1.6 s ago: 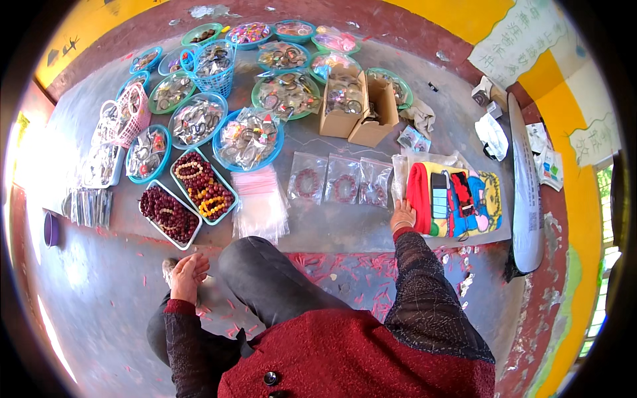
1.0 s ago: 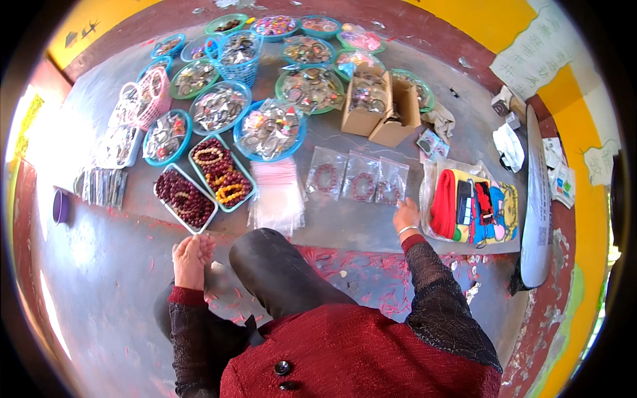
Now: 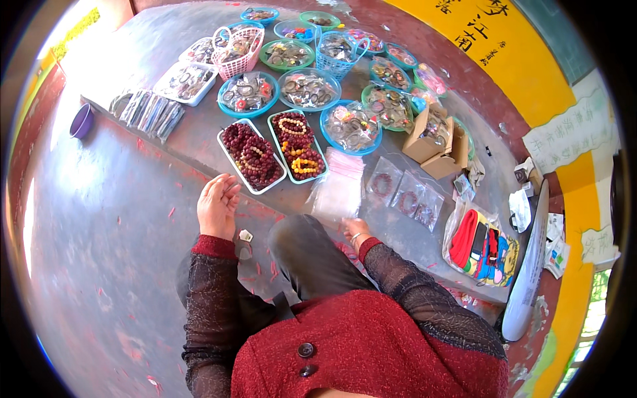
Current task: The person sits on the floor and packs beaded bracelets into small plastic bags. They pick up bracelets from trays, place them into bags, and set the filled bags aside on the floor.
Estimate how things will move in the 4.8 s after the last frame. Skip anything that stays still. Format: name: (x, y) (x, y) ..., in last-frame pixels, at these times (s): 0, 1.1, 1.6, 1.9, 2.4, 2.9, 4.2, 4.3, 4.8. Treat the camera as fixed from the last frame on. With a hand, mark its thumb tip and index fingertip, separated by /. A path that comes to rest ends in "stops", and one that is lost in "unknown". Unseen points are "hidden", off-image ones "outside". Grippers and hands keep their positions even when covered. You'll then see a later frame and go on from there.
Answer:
clear zip bag: (338, 192) (340, 192) (299, 194) (282, 202) (293, 217) (294, 207) (291, 203) (291, 204) (303, 215)
left hand: (220, 180)/(225, 176) (249, 183)/(257, 180) (254, 169)/(280, 180) (259, 177)/(266, 174) (293, 213)/(296, 210) (281, 199)/(284, 194) (288, 204)/(288, 202) (289, 205)/(289, 203) (291, 214)/(294, 210)
right hand: (343, 217)/(344, 224) (362, 193)/(361, 193) (319, 217)/(308, 213) (315, 229)/(308, 221) (311, 219)/(309, 215) (311, 212)/(310, 212) (306, 211)/(307, 209) (306, 210)/(306, 209) (310, 213)/(306, 214)

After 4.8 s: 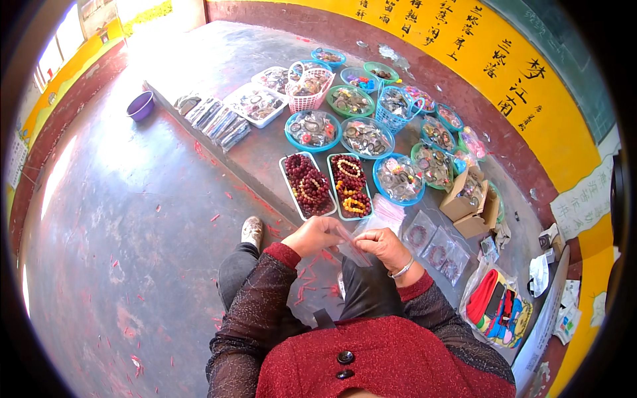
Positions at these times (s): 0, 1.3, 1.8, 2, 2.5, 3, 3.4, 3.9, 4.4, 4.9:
clear zip bag: (350, 245) (344, 241) (339, 244) (344, 240) (334, 235) (332, 243) (333, 240) stops
left hand: (341, 241)/(345, 239) (337, 239)/(340, 230) (325, 232)/(334, 226) (331, 234)/(334, 230) (325, 226)/(325, 223) (322, 233)/(322, 233) (326, 228)/(328, 218) (322, 228)/(330, 223) stops
right hand: (358, 243)/(354, 244) (349, 244)/(353, 244) (350, 241)/(355, 240) (352, 230)/(357, 226) (335, 251)/(333, 245) (338, 261)/(338, 259) (338, 248)/(339, 250) (338, 252)/(340, 255) (338, 253)/(332, 249) (341, 250)/(332, 243)

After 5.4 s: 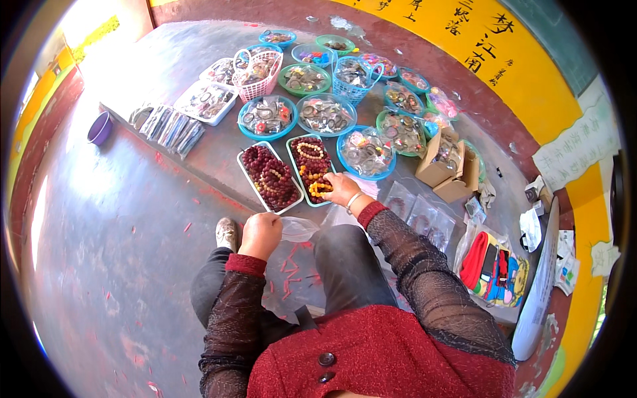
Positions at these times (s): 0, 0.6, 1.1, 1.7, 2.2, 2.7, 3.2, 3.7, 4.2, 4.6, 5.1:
clear zip bag: (297, 229) (299, 229) (301, 232) (301, 235) (302, 234) (303, 235) (304, 236) (310, 240) (305, 241) (301, 234) (301, 234)
yellow bead bracelet: (320, 188) (322, 180) (358, 203) (362, 230) (340, 246) (341, 258) (347, 259) (316, 230) (305, 230) stops
left hand: (277, 220)/(278, 220) (279, 220)/(278, 222) (281, 221)/(281, 223) (282, 222)/(282, 223) (283, 221)/(283, 223) (283, 222)/(284, 225) (286, 223)/(286, 225) (294, 228)/(292, 227) (292, 225)/(293, 225) (292, 219)/(295, 222) (300, 221)/(305, 219)
right hand: (323, 196)/(324, 180) (325, 181)/(324, 180) (365, 199)/(360, 193) (380, 202)/(356, 200) (343, 243)/(329, 227) (338, 246)/(333, 256) (345, 241)/(334, 248) (317, 218)/(309, 217) (305, 228)/(303, 220) stops

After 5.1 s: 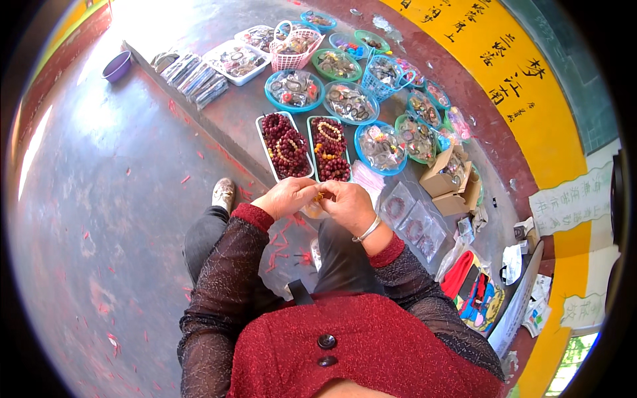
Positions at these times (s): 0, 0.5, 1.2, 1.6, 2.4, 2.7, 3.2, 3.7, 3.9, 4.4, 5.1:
clear zip bag: (314, 204) (316, 198) (326, 189) (326, 189) (322, 183) (319, 179) (329, 183) (333, 195) (368, 206) (433, 244) (435, 250)
yellow bead bracelet: (318, 199) (317, 198) (317, 198) (321, 200) (315, 208) (320, 209) (329, 202) (331, 204) (370, 212) (430, 244) (434, 251)
left hand: (317, 190)/(320, 191) (317, 199)/(323, 190) (310, 184)/(317, 180) (304, 178)/(314, 179) (294, 164)/(313, 172) (290, 159)/(308, 165) (301, 165)/(308, 166) (321, 194)/(323, 194) (314, 187)/(320, 190) (299, 183)/(302, 186) (297, 190)/(296, 193)
right hand: (324, 199)/(319, 193) (324, 194)/(317, 186) (341, 187)/(333, 180) (344, 186)/(337, 176) (362, 185)/(345, 165) (336, 196)/(332, 195) (355, 177)/(349, 176) (347, 205)/(344, 192) (381, 214)/(377, 202) (437, 246)/(441, 239) (439, 254)/(441, 251)

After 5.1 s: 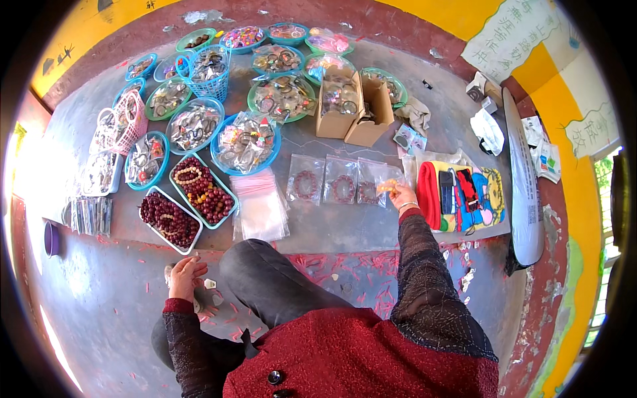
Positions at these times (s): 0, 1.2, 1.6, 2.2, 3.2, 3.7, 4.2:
left hand: (192, 258)/(198, 257) (198, 261)/(202, 260) (199, 261)/(203, 260) (200, 262)/(205, 261) (203, 262)/(207, 261) (199, 269)/(202, 265) (206, 270)/(208, 268)
right hand: (396, 185)/(397, 180) (383, 202)/(384, 187) (374, 200)/(375, 187) (357, 201)/(361, 182) (371, 197)/(381, 185) (302, 196)/(299, 181) (318, 189)/(319, 174)

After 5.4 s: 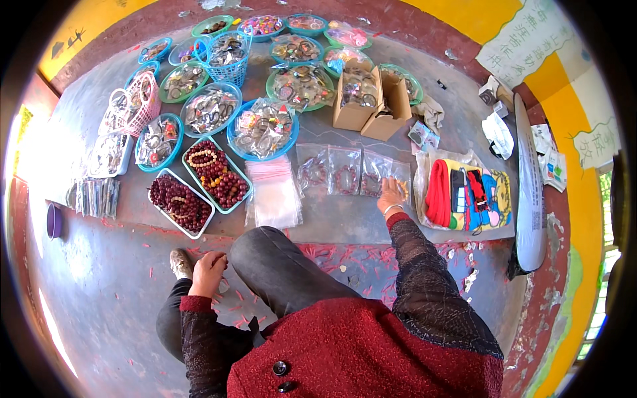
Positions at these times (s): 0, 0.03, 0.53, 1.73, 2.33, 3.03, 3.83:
clear zip bag: (275, 194) (275, 194) (275, 194) (275, 194) (279, 188) (283, 182) (282, 188)
left hand: (222, 258)/(224, 256) (222, 258)/(223, 256) (222, 260)/(223, 258) (200, 244)/(204, 249) (128, 246)/(132, 236) (136, 239)/(139, 228) (144, 232)/(148, 223)
right hand: (386, 196)/(387, 179) (383, 195)/(384, 178) (381, 179)/(391, 174) (344, 181)/(347, 173) (214, 166)/(211, 163) (299, 194)/(311, 193) (307, 187)/(311, 188)

